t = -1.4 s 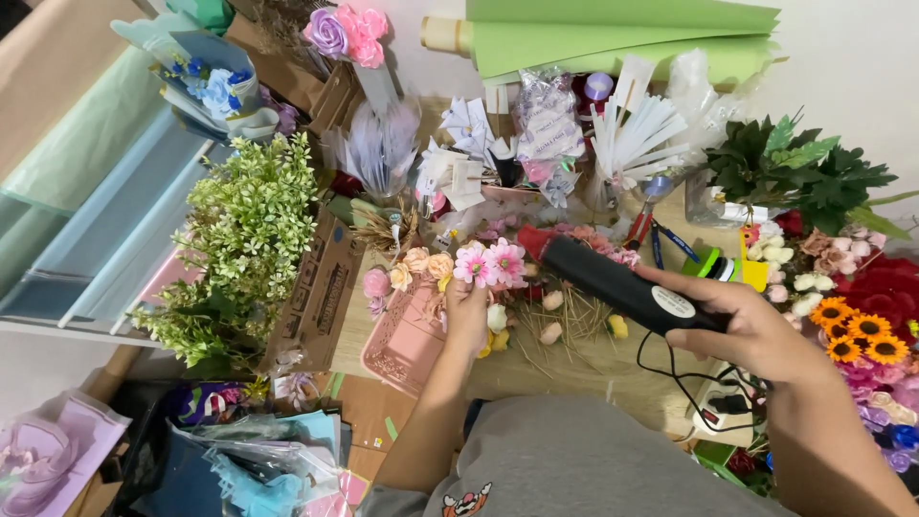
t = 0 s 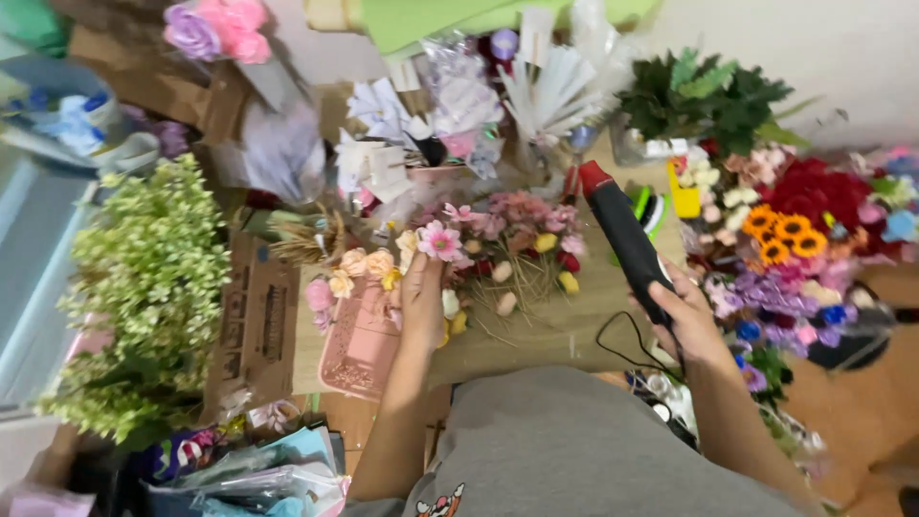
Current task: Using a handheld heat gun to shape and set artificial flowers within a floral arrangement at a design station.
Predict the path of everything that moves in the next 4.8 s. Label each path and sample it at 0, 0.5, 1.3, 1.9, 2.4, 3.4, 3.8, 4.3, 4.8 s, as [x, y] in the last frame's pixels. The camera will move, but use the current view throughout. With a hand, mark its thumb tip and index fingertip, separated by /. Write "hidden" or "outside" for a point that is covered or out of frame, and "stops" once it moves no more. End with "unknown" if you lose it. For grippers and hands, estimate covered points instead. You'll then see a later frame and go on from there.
black heat gun with red nozzle: [626, 241] [611, 274] [600, 261] stops
pink artificial daisy sprig: [439, 243] [514, 260] [512, 284] [490, 281] [455, 260] [444, 244] [438, 257] [416, 265] [437, 266]
left hand: [437, 255]/[445, 238] [507, 272]/[502, 254] [508, 279]/[510, 261] [475, 285]/[476, 273] [453, 270]/[448, 266] [445, 277]/[425, 269] [440, 286]/[426, 275] [431, 295]/[417, 285] [436, 299]/[427, 286]
right hand: [654, 286]/[652, 256] [607, 281]/[623, 278] [527, 277]/[518, 245] [512, 295]/[507, 249] [484, 296]/[480, 268] [452, 273]/[456, 260] [441, 290]/[447, 281] [437, 293]/[440, 287] [449, 298]/[451, 285]

